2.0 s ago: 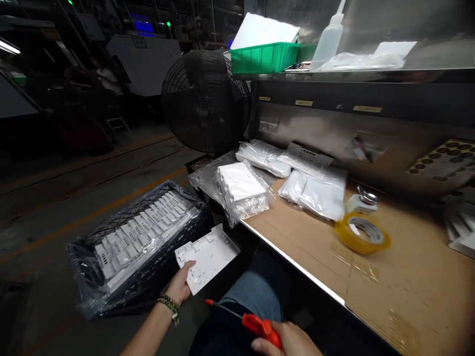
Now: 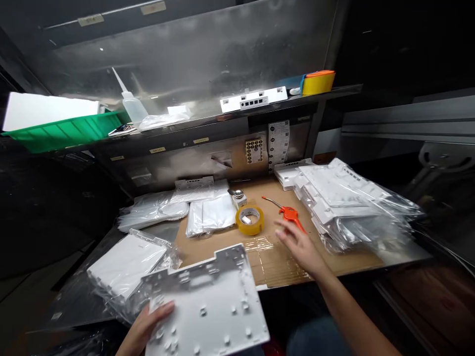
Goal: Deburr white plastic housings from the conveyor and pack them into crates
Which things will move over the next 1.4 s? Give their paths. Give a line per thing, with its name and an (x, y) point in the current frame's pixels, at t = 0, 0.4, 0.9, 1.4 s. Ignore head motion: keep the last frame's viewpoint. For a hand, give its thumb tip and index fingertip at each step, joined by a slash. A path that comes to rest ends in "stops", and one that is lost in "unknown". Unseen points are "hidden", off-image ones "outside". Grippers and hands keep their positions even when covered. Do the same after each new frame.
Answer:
white plastic housing: (204, 305) (281, 269) (305, 248) (303, 255)
left hand: (176, 304)/(175, 291) (225, 234)/(225, 237) (218, 225)/(214, 218) (212, 219)/(204, 215)
right hand: (274, 232)/(272, 223) (315, 264)/(301, 262) (345, 254)/(331, 246) (335, 258)/(324, 252)

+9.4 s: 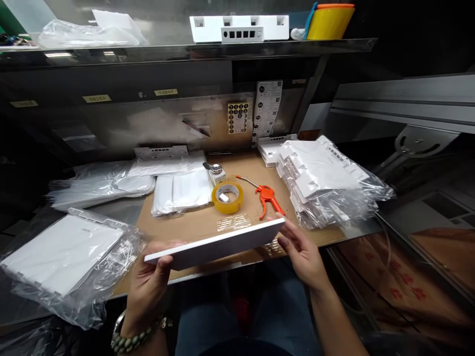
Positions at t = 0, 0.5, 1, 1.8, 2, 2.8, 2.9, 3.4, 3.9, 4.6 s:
white plastic housing: (217, 247) (234, 248) (194, 245) (115, 255) (132, 245) (150, 233) (153, 231) (159, 231) (160, 232) (152, 239)
small white wipe: (225, 198) (225, 198) (225, 198) (220, 185) (218, 168) (216, 167) (215, 167) (132, 295) (162, 279) (230, 219)
left hand: (168, 253)/(174, 248) (189, 256)/(199, 251) unknown
right hand: (278, 238)/(275, 217) (282, 239)/(282, 231) (258, 258)/(243, 257) (219, 187)/(219, 186) (218, 170)/(218, 168) (217, 165)/(214, 164) (215, 165)/(213, 162) (138, 302)/(134, 294) (158, 286)/(154, 284) (236, 222)/(231, 219)

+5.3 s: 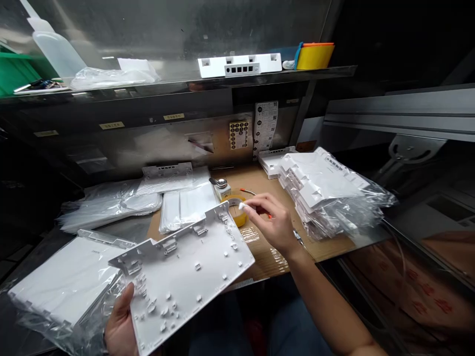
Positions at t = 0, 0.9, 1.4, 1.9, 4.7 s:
orange air blow gun: (269, 215) (269, 215) (269, 215) (269, 215) (265, 203)
white plastic housing: (184, 272) (230, 282) (234, 272) (181, 269) (186, 302)
small white wipe: (242, 207) (202, 234) (229, 206) hidden (232, 211)
left hand: (125, 283)/(132, 257) (214, 260)/(203, 238) (206, 260)/(207, 236) (94, 283)/(150, 244) (154, 318)/(155, 293)
right hand: (248, 209)/(243, 208) (214, 237)/(208, 230) (237, 207)/(234, 204) (235, 206)/(236, 207) (261, 208)/(263, 203)

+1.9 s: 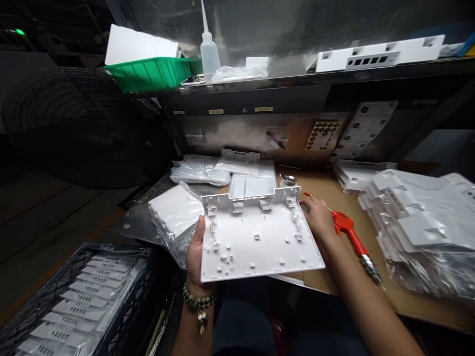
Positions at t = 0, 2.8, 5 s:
orange air blow gun: (343, 222) (343, 214) (349, 213)
white plastic housing: (258, 234) (239, 264) (273, 238)
left hand: (204, 215)/(240, 206) (221, 260)/(217, 245) (262, 197)/(262, 195)
right hand: (300, 205)/(300, 207) (335, 217)/(336, 213) (318, 223)/(310, 226)

